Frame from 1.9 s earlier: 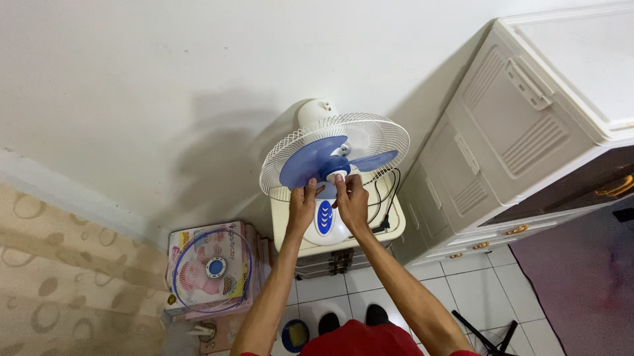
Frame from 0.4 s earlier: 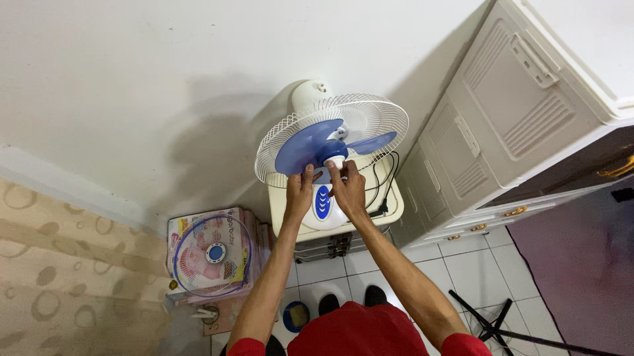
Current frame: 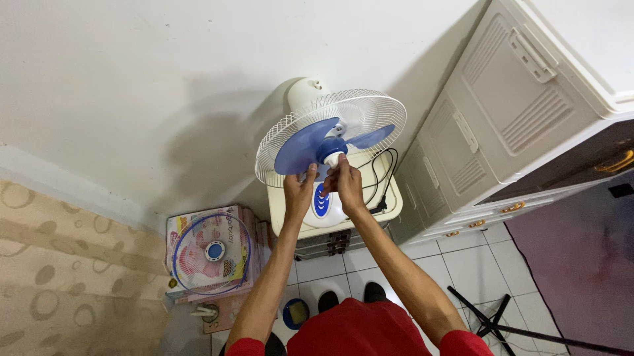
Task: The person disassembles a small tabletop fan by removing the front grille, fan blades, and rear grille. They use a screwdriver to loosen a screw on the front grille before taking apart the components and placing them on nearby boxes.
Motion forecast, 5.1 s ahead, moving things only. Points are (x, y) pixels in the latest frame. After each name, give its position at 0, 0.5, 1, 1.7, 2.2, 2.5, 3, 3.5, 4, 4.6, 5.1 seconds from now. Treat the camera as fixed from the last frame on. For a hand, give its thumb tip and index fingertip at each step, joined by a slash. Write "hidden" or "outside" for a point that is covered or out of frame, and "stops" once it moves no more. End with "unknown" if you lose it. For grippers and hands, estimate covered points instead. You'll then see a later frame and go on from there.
white blade cap knob: (334, 159) (333, 159) (334, 172) (357, 194) (353, 222) (326, 242) (302, 233) hidden hidden hidden (297, 229)
blue three-blade fan propeller: (331, 149) (329, 148) (342, 157) stops
white table fan body with rear grille: (326, 138) (326, 138) (326, 138) (326, 138) (326, 138) (326, 138) (326, 138) (326, 138) (340, 144) (342, 138) (341, 145)
left hand: (315, 166)/(313, 163) (320, 176)/(321, 172) (324, 177)/(328, 165) (347, 199)/(345, 190) (352, 225)/(343, 213) (334, 246)/(324, 232) (308, 236)/(301, 226) (309, 227)/(302, 217) (316, 218)/(305, 210) (322, 223)/(310, 217) (334, 204)/(322, 191)
right hand: (344, 155)/(328, 174) (327, 162)/(341, 159) (334, 171)/(341, 165) (355, 198)/(361, 188) (356, 228)/(358, 214) (334, 247)/(334, 231) (329, 251)/(326, 236) (335, 235)/(335, 218) (338, 232)/(352, 205) (345, 230)/(356, 203) (356, 193)/(363, 183)

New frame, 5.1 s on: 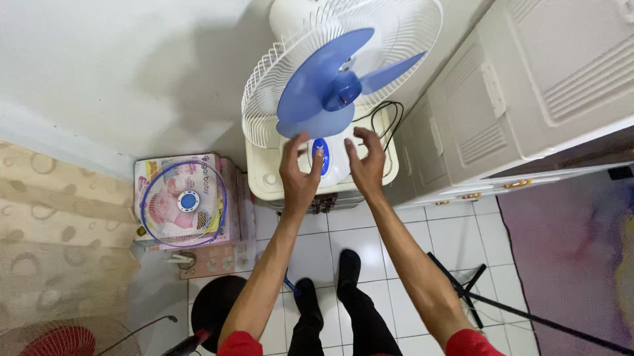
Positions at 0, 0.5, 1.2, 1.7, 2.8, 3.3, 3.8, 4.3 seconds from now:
blue three-blade fan propeller: (341, 91) (350, 89) (346, 97) (345, 99) (347, 103) (347, 104) (347, 102) (354, 109)
left hand: (319, 153)/(305, 136) (332, 106)/(322, 98) (344, 117)/(332, 88) (349, 116)/(336, 101) (339, 115)/(332, 102) (341, 115)/(331, 101) (335, 113)/(330, 113) (301, 74)/(300, 34)
right hand: (347, 142)/(356, 130) (354, 112)/(372, 82) (347, 111)/(354, 72) (344, 114)/(355, 79) (344, 117)/(358, 87) (361, 111)/(366, 88) (367, 106)/(381, 83) (333, 133)/(369, 96)

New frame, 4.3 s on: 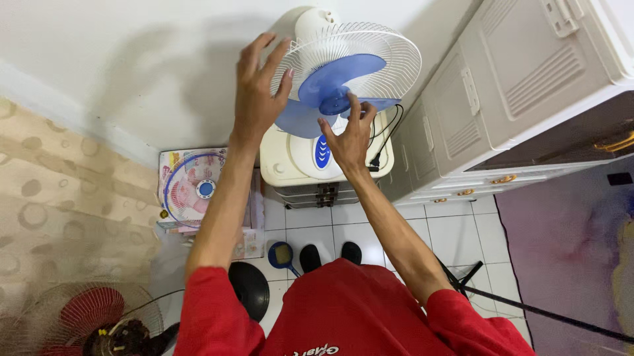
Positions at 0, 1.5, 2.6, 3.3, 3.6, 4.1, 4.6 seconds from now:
blue three-blade fan propeller: (335, 100) (336, 99) (339, 95) (347, 108) (351, 117) (356, 130) (356, 154)
left hand: (289, 70)/(286, 39) (282, 64)/(287, 39) (289, 56)/(291, 47) (305, 45)/(300, 42) (308, 48)/(299, 44) (304, 80)/(290, 63) (318, 151)/(320, 146)
right hand: (320, 121)/(349, 90) (318, 110)/(349, 84) (317, 107)/(354, 78) (322, 115)/(358, 98) (327, 124)/(362, 102) (339, 148)/(362, 106) (349, 178)/(358, 135)

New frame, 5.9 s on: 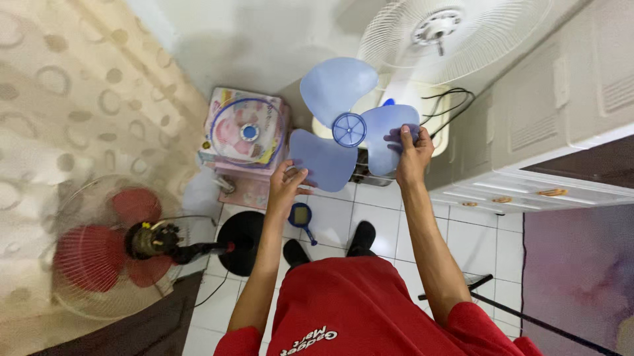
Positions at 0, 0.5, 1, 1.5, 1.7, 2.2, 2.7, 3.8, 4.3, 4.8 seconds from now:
blue three-blade fan propeller: (349, 130) (247, 145) (233, 124) (245, 131) (251, 134) (254, 135) (249, 133) stops
blue grille rim ring: (245, 133) (245, 133) (245, 133) (245, 133) (245, 133) (245, 133) (256, 140) (258, 156) (245, 115) (254, 127)
left hand: (305, 170)/(302, 162) (240, 182)/(236, 175) (231, 169)/(226, 163) (242, 164)/(238, 162) (246, 165)/(243, 163) (249, 165)/(246, 163) (253, 165)/(246, 162) (227, 162)/(226, 158) (229, 150)/(230, 150) (245, 158)/(244, 159)
right hand: (404, 127)/(403, 128) (323, 164)/(331, 147) (297, 139)/(303, 130) (292, 141)/(294, 136) (294, 143)/(296, 136) (296, 142)/(296, 138) (292, 148)/(295, 141) (294, 135)/(296, 134) (293, 141)/(298, 133) (286, 144)/(288, 135)

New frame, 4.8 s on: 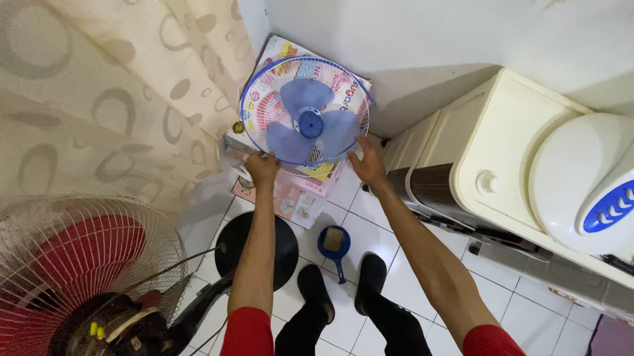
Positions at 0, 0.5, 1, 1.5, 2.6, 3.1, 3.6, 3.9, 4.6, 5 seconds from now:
white table fan body with rear grille: (596, 176) (596, 176) (596, 176) (596, 176) (596, 176) (596, 176) outside outside outside outside
left hand: (273, 151)/(269, 152) (292, 158)/(274, 144) (332, 197)/(307, 151) (396, 272)/(376, 188) outside unknown
right hand: (349, 153)/(356, 137) (350, 163)/(358, 144) (360, 190)/(376, 152) (451, 265)/(497, 206) outside outside outside outside outside outside

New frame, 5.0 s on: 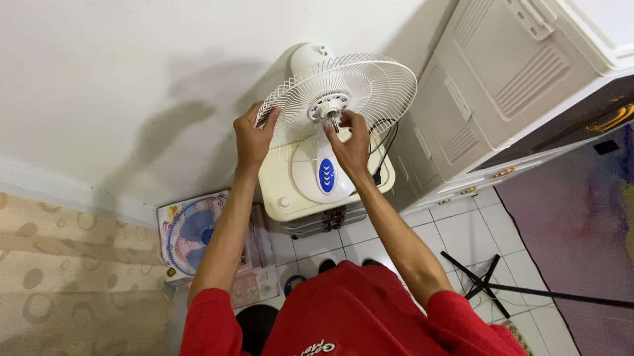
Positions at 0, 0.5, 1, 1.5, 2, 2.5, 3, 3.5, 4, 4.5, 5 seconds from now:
left hand: (279, 110)/(277, 104) (279, 110)/(277, 106) (279, 110)/(277, 107) (279, 111)/(277, 110) (277, 113)/(275, 110) (276, 114)/(272, 111) (276, 125)/(253, 114) (326, 131)/(323, 109) (330, 133)/(327, 110) (331, 130)/(329, 107) (330, 134)/(325, 113)
right hand: (326, 126)/(342, 114) (322, 110)/(340, 113) (322, 120)/(333, 110) (320, 117)/(333, 106) (319, 116)/(336, 106) (322, 116)/(338, 111) (329, 111)/(338, 112) (345, 110)/(344, 112) (346, 114)/(344, 111) (345, 117)/(342, 108) (344, 120)/(341, 109)

